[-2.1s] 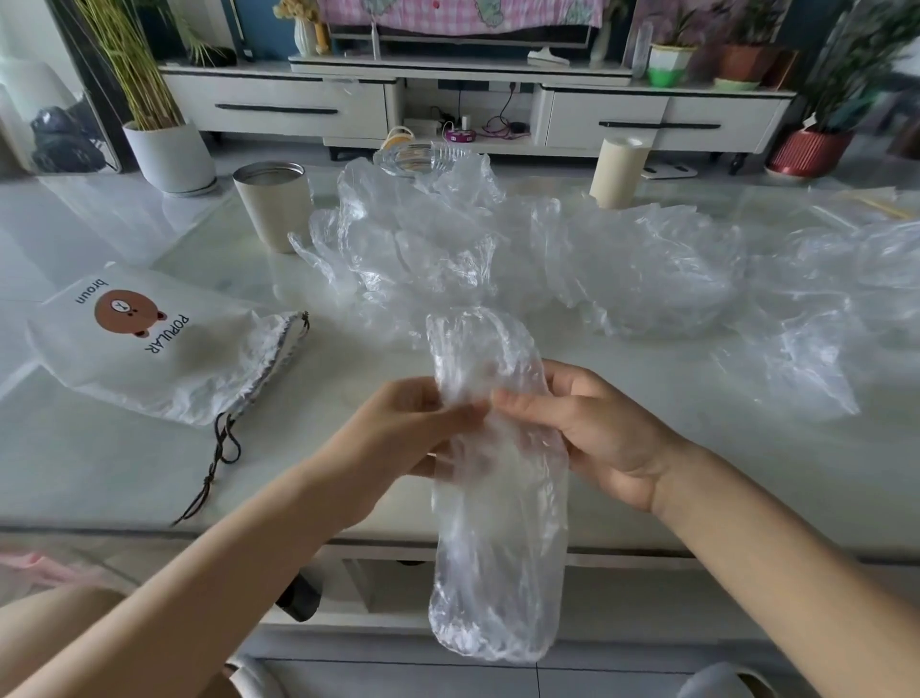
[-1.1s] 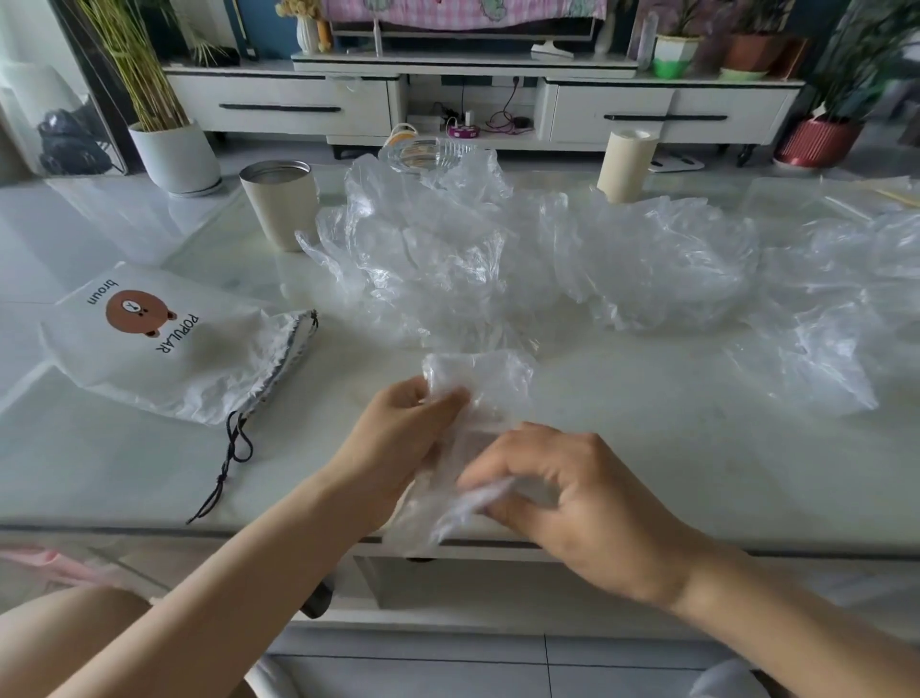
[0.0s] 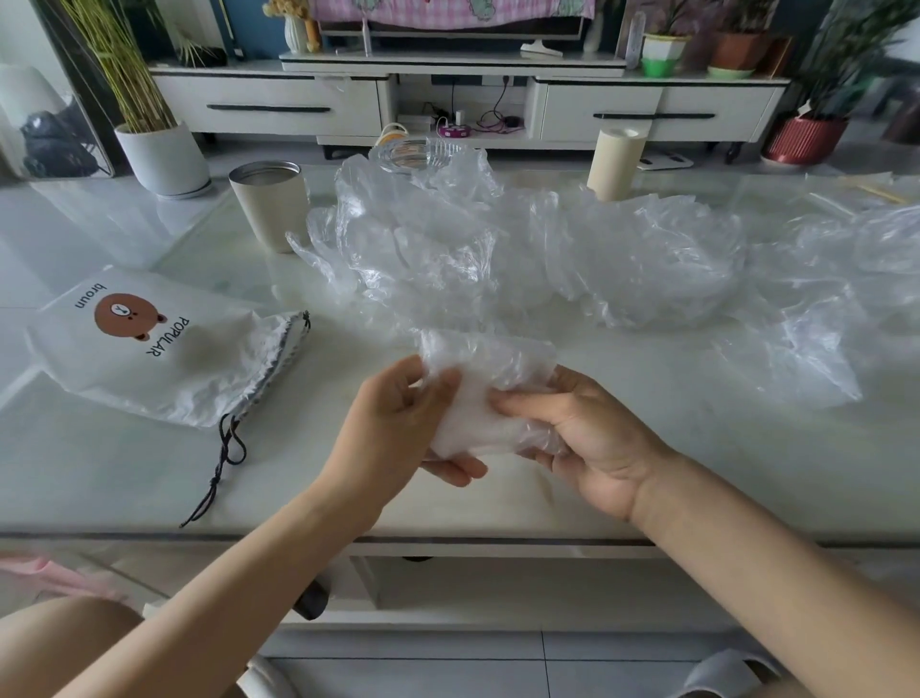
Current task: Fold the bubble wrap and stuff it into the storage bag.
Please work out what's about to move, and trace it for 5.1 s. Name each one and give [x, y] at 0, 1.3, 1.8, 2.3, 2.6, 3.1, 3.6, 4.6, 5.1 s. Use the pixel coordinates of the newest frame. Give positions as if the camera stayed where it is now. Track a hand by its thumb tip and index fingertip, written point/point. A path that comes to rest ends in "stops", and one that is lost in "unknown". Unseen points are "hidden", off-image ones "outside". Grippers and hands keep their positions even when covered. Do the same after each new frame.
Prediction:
white drawstring storage bag with bear print: [165, 348] [165, 348] [165, 348] [154, 343] [180, 339] [263, 362] [255, 361] [199, 341] [199, 341]
clear plastic wrap: [486, 393] [394, 428] [340, 389] [321, 395] [309, 362] hidden hidden hidden hidden
clear plastic wrap: hidden hidden hidden hidden hidden hidden hidden [524, 394] [567, 419]
left hand: [454, 367]/[470, 383] [387, 355]/[403, 371] [280, 342]/[252, 319] [232, 386]/[225, 388] [209, 386]/[210, 338] [338, 410]/[340, 359] [300, 447]/[324, 404] [488, 352]/[482, 324] [503, 340]/[497, 317]
right hand: [484, 401]/[473, 383] [386, 458]/[396, 440] [327, 410]/[322, 401] [326, 408]/[346, 368] [301, 381]/[309, 379] [360, 360]/[361, 338] [390, 368]/[379, 347] [630, 459]/[616, 467] [658, 362]/[620, 351]

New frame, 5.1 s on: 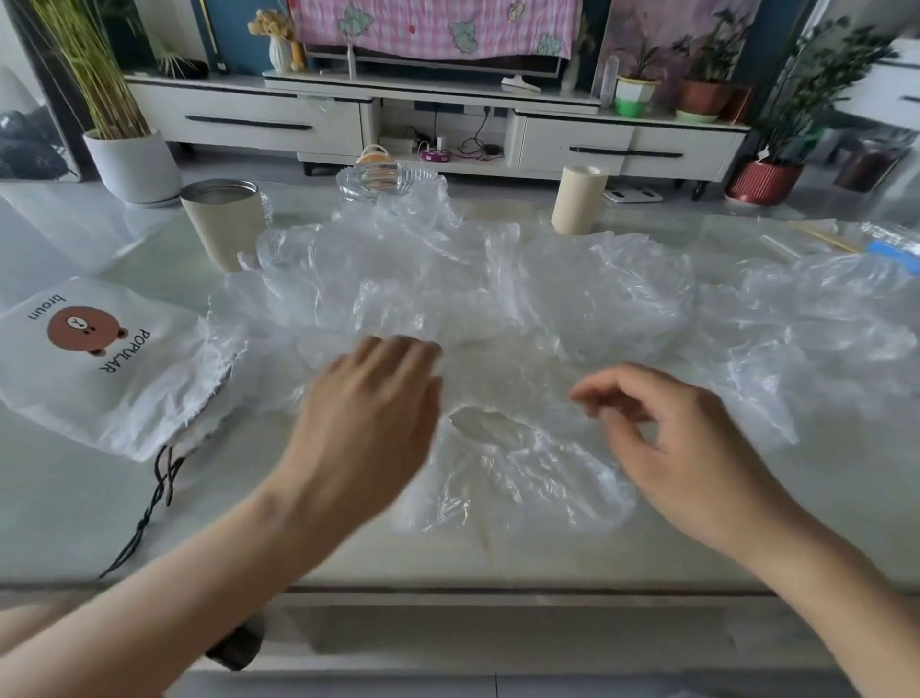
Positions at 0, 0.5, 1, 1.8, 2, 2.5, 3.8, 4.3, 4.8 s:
clear plastic wrap: [503, 461] [508, 451] [512, 454] [504, 453] [514, 456] [530, 594] [516, 542] [447, 496] [460, 446]
left hand: [440, 376]/[438, 351] [493, 473]/[482, 391] [476, 509]/[479, 451] [434, 399]/[410, 391] [435, 421]/[403, 429] [497, 463]/[447, 461] [498, 436]/[539, 438] [455, 425]/[479, 439] [449, 425]/[473, 420]
right hand: [596, 403]/[557, 391] [542, 422]/[535, 367] [558, 460]/[557, 473] [571, 415]/[615, 449] [616, 427]/[641, 431] [525, 500]/[492, 396] [533, 438]/[505, 441] [500, 529]/[452, 420] [452, 464]/[439, 474]

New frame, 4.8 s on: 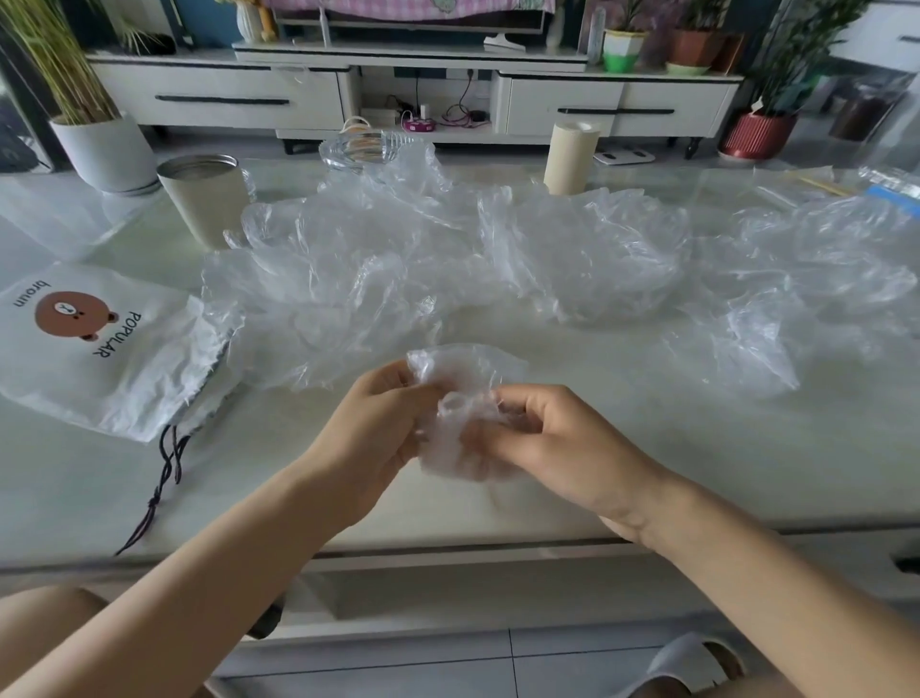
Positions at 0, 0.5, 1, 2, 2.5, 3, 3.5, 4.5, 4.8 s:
white drawstring storage bag with bear print: [112, 348] [112, 348] [112, 348] [112, 348] [112, 348] [112, 348] [101, 343] outside [12, 391]
clear plastic wrap: [464, 410] [459, 403] [473, 402] [455, 388] [439, 429] [360, 418] [243, 405] hidden hidden
left hand: [452, 390]/[476, 384] [438, 361]/[440, 398] [442, 350]/[459, 380] [429, 364]/[421, 379] [418, 405]/[407, 390] [368, 376]/[397, 387] [213, 388]/[175, 359] [62, 409]/[88, 345] [108, 445]/[105, 363]
right hand: [457, 426]/[444, 437] [460, 416]/[459, 436] [449, 407]/[454, 369] [494, 399]/[476, 415] [427, 405]/[419, 376] [346, 401]/[336, 392] [246, 396]/[231, 397] [138, 359]/[110, 326] [158, 419]/[128, 379]

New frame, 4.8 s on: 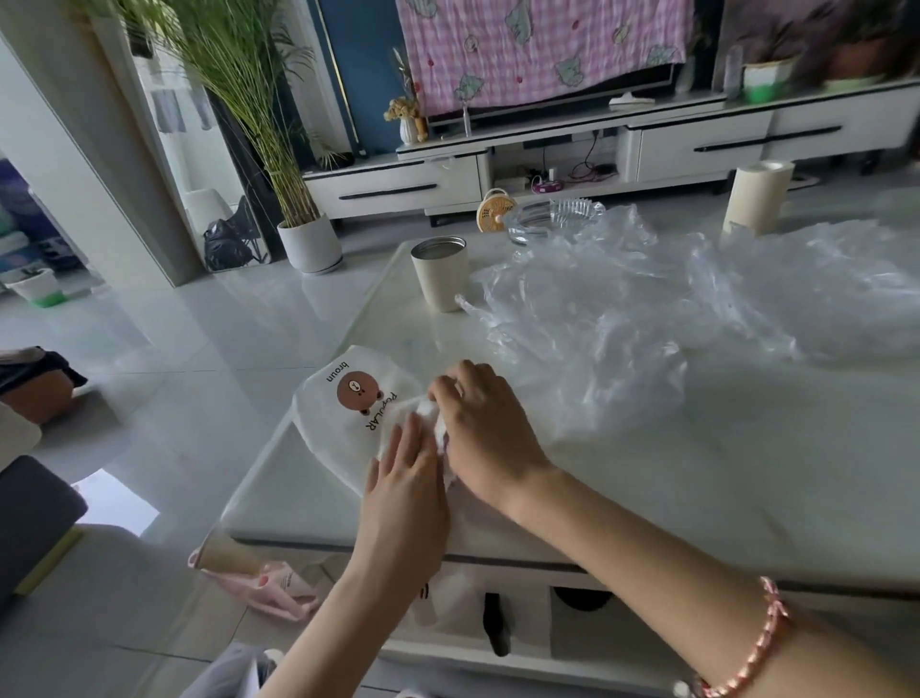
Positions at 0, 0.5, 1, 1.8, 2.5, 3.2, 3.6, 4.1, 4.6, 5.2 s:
clear plastic wrap: hidden hidden hidden [653, 384] [638, 426] [654, 481] [633, 471] [652, 472] [638, 481] [644, 486]
clear plastic wrap: hidden hidden [628, 382] [853, 393] [896, 400] stops
left hand: [428, 461]/[424, 398] [477, 354]/[456, 362] [560, 328]/[554, 297] [580, 374]/[592, 351] [715, 524]/[665, 443] [550, 387]/[537, 394] [645, 440]/[614, 388] [642, 433]/[612, 391] [647, 500]/[626, 459] [688, 552]/[644, 488]
right hand: [456, 443]/[445, 410] [627, 364]/[667, 325] [677, 377]/[697, 354] [906, 312]/outside [762, 447]/[737, 445] [723, 380]/[733, 370] [659, 443]/[630, 386] [700, 439]/[671, 388] [659, 471]/[636, 424] [703, 480]/[716, 491]

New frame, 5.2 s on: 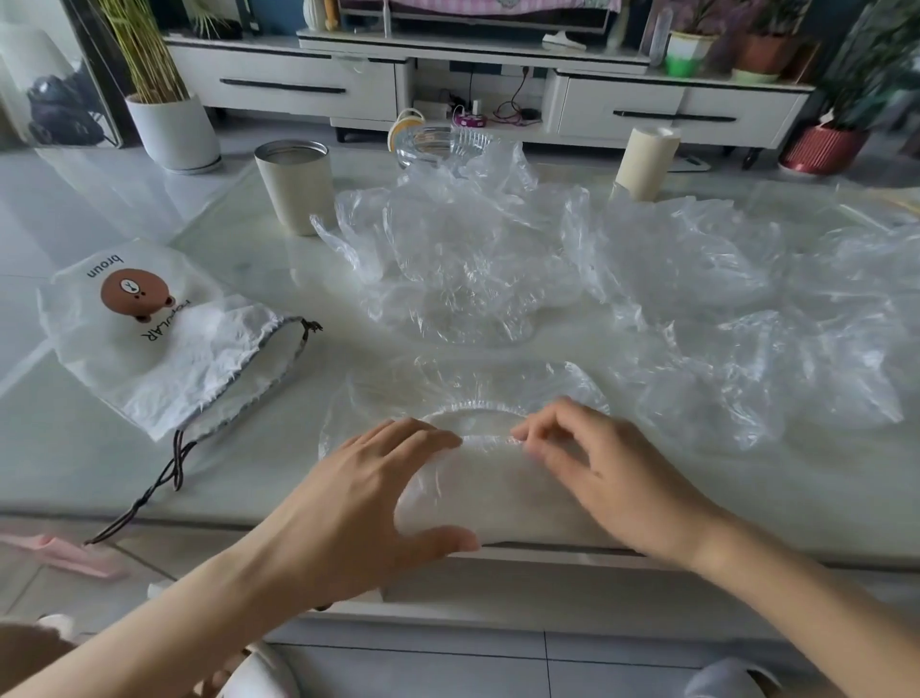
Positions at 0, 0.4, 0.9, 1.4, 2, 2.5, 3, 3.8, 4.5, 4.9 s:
clear plastic wrap: [467, 449] [468, 449] [466, 425] [461, 425] [476, 423] [566, 549] [536, 480] [535, 483] [520, 419] [559, 402]
left hand: [480, 526]/[461, 452] [457, 559]/[459, 475] [385, 435]/[410, 420] [390, 375]/[360, 404] [397, 356]/[350, 383] [518, 419]/[482, 412] [517, 382]/[520, 400] [560, 383]/[597, 404] [531, 387]/[559, 410] [556, 382]/[599, 412]
right hand: [518, 447]/[528, 459] [511, 525]/[515, 497] [525, 494]/[511, 440] [539, 378]/[576, 424] [614, 408]/[599, 394] [491, 448]/[511, 454] [555, 368]/[554, 382] [587, 396]/[546, 386] [531, 466]/[518, 461] [542, 408]/[554, 441]

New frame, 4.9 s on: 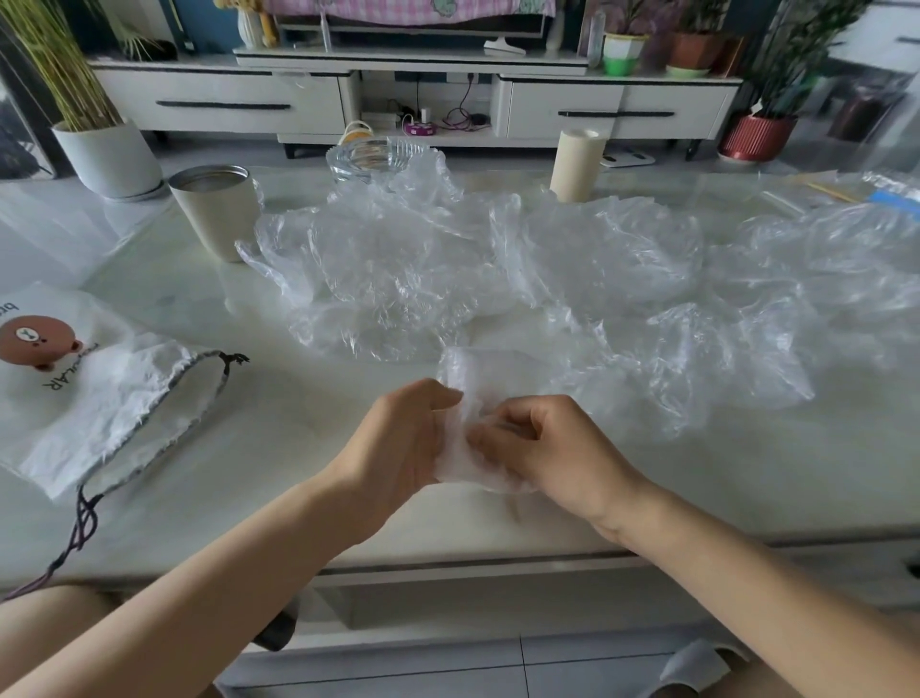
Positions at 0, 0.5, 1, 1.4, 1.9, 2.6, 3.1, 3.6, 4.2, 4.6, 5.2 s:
white drawstring storage bag with bear print: [83, 389] [83, 389] [83, 389] [83, 389] [83, 389] [83, 389] [83, 389] [83, 389] [83, 389] [75, 385] [209, 408]
clear plastic wrap: [486, 414] [429, 386] [482, 419] [479, 428] [474, 441] [469, 457] [484, 421] [457, 403] [391, 392] [292, 436] hidden
left hand: [472, 397]/[514, 423] [402, 358]/[413, 402] [456, 399]/[476, 418] [441, 403]/[495, 411] [442, 388]/[458, 422] [466, 374]/[445, 415] [451, 388]/[477, 414] [450, 407]/[453, 385] [225, 403]/[158, 318] [110, 419]/[115, 374] [258, 481]/[310, 377]
right hand: [463, 424]/[481, 454] [449, 431]/[458, 442] [453, 415]/[437, 411] [487, 427]/[480, 428] [497, 448]/[490, 487] [445, 475]/[463, 478] [463, 406]/[457, 420] [458, 402]/[477, 397] [390, 389]/[411, 366] [302, 431]/[307, 411] [311, 387]/[329, 360]

